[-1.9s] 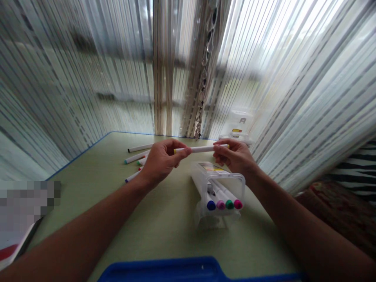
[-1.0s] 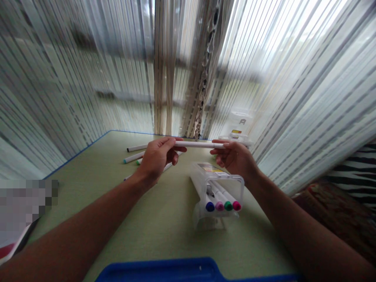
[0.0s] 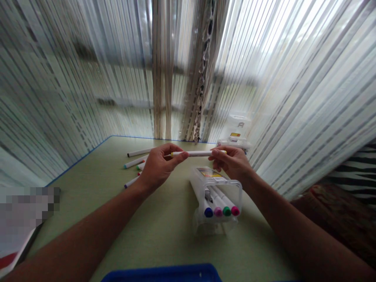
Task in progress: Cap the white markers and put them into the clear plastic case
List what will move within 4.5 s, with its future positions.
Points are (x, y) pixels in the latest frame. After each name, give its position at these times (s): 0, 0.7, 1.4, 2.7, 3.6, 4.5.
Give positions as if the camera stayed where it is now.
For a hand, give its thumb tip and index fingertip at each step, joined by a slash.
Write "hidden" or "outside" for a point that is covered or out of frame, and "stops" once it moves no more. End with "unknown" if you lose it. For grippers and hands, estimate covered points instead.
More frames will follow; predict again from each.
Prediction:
left hand: (192, 156)/(184, 155) (179, 147)/(184, 148) (191, 157)/(186, 158) (184, 151)/(183, 149) (191, 154)/(184, 154) (200, 161)/(196, 152)
right hand: (212, 152)/(212, 154) (220, 149)/(211, 148) (211, 155)/(212, 154) (218, 149)/(213, 148) (212, 154)/(213, 153) (210, 156)/(207, 151)

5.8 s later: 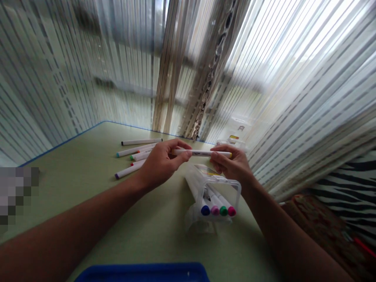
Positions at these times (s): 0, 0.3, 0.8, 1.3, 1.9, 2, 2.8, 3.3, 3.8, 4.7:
white marker with yellow ends: (203, 153) (203, 159) (197, 148) (215, 154) (223, 158) (222, 158) (203, 137) (211, 144) (212, 153) (220, 146)
left hand: (195, 154)/(193, 153) (201, 165)/(193, 164) (199, 152)/(194, 146) (223, 162)/(231, 147) (226, 166)/(242, 152) (225, 167)/(242, 154) (196, 126)/(190, 128) (196, 147)/(193, 145) (198, 153)/(199, 150) (195, 152)/(203, 148)
right hand: (211, 154)/(212, 153) (203, 165)/(211, 159) (206, 159)/(206, 151) (207, 156)/(209, 151) (216, 151)/(214, 147) (216, 151)/(214, 147) (214, 150)/(212, 146) (226, 144)/(225, 141) (225, 165)/(224, 145) (231, 151)/(238, 144)

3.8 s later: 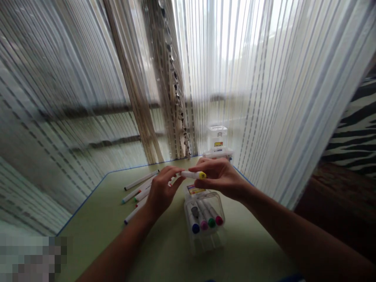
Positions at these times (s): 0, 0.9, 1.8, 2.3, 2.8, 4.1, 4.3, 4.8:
white marker with yellow ends: (192, 175) (196, 166) (195, 166) (194, 174) (270, 222) (205, 211) stops
left hand: (184, 177)/(186, 173) (181, 177)/(187, 171) (171, 176)/(178, 172) (159, 178)/(172, 183) (172, 179)/(182, 187) (174, 178)/(182, 188) (174, 179)/(182, 188) (180, 179)/(183, 188)
right hand: (196, 187)/(189, 171) (197, 173)/(202, 164) (200, 174)/(200, 163) (207, 176)/(208, 168) (317, 257)/(308, 234) (213, 232)/(211, 220) (222, 169)/(226, 183) (206, 157)/(206, 165)

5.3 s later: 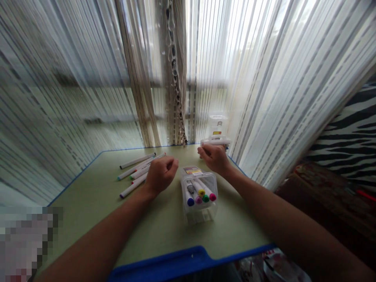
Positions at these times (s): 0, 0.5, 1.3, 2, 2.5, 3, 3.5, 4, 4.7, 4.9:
white marker with red ends: (151, 178) (151, 178) (151, 178) (152, 174) (157, 165) (172, 160) (173, 155) (173, 144) (161, 157) (160, 157)
left hand: (177, 160)/(169, 172) (178, 166)/(168, 177) (163, 160)/(162, 159) (168, 173)/(166, 173) (175, 158)/(174, 156) (181, 162)/(184, 156) (179, 158)/(178, 159) (166, 149)/(166, 149) (168, 157)/(170, 156) (164, 157)/(167, 154)
right hand: (199, 149)/(204, 159) (199, 149)/(205, 162) (197, 151)/(203, 163) (197, 151)/(203, 164) (196, 152)/(202, 164) (193, 149)/(191, 152) (193, 149)/(193, 149) (192, 148)/(192, 147) (191, 153)/(190, 150) (192, 150)/(190, 149)

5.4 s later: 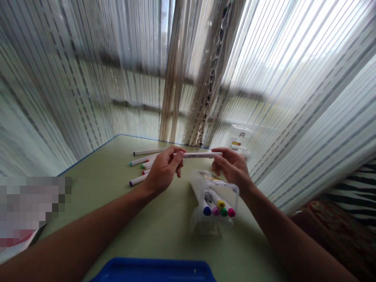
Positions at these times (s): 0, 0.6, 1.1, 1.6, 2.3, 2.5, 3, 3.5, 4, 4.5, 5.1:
left hand: (186, 153)/(187, 155) (181, 152)/(186, 151) (193, 160)/(189, 158) (190, 156)/(190, 160) (186, 154)/(191, 156) (184, 154)/(190, 157) (184, 151)/(188, 153) (183, 151)/(187, 153) (194, 161)/(189, 159) (186, 152)/(188, 153) (186, 150)/(187, 156)

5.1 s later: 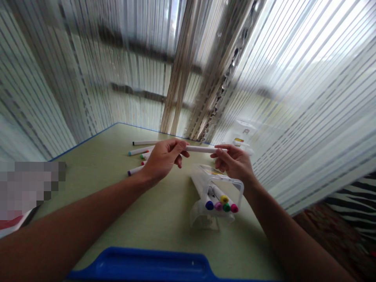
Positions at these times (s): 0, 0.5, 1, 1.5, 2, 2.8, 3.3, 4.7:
left hand: (189, 142)/(189, 148) (194, 147)/(190, 150) (195, 149)/(190, 150) (182, 142)/(188, 143) (197, 151)/(190, 149) (182, 142)/(188, 143) (192, 148)/(189, 148) (183, 143)/(187, 146)
right hand: (217, 150)/(215, 150) (218, 148)/(214, 149) (218, 150)/(215, 151) (225, 148)/(217, 147) (214, 152)/(214, 151) (224, 147)/(217, 147) (216, 150)/(215, 149) (223, 148)/(218, 146)

